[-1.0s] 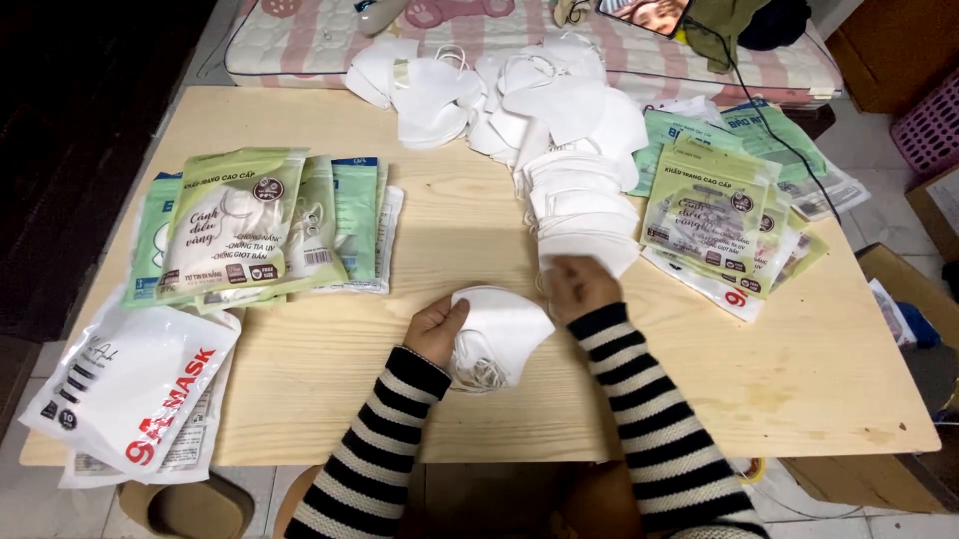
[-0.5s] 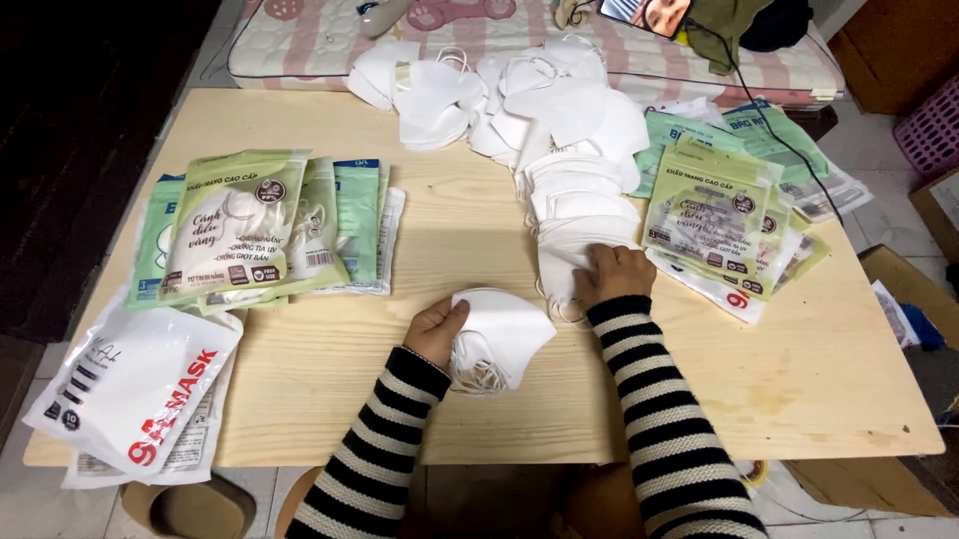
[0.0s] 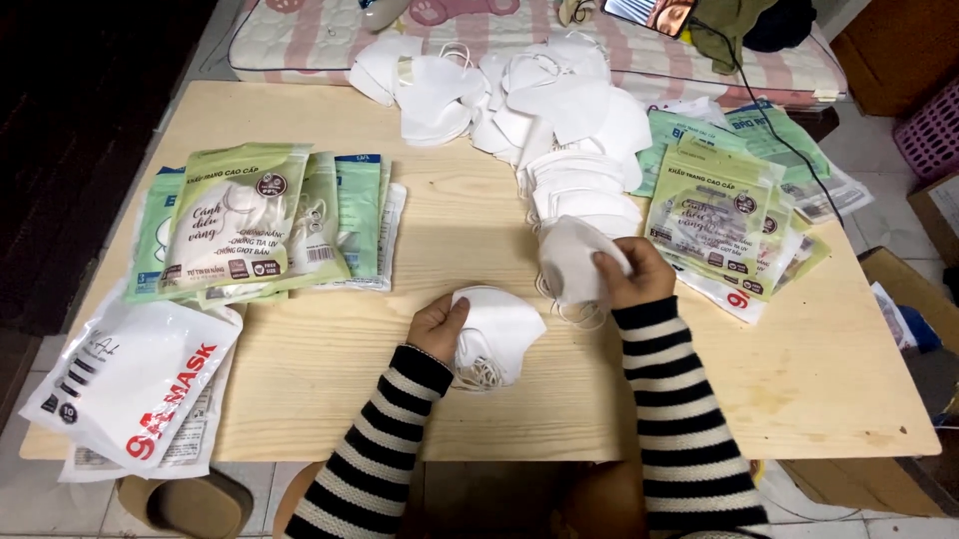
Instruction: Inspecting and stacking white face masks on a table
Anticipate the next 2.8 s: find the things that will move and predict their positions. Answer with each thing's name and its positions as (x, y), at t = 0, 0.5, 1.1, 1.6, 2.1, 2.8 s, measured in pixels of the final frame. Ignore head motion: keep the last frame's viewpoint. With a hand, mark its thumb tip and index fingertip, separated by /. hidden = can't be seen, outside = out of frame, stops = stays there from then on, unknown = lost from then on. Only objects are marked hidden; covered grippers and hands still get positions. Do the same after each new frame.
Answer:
white folded face mask: (578, 259) (506, 329) (506, 331) (504, 329) hidden hidden
white folded face mask: hidden (580, 267) (580, 267) (577, 274) (529, 316) (504, 327)
right hand: (596, 255)/(606, 248) (519, 311)/(526, 302) (590, 269)/(599, 245) (596, 270)/(608, 257) (541, 309)/(554, 302) (533, 288)/(542, 284)

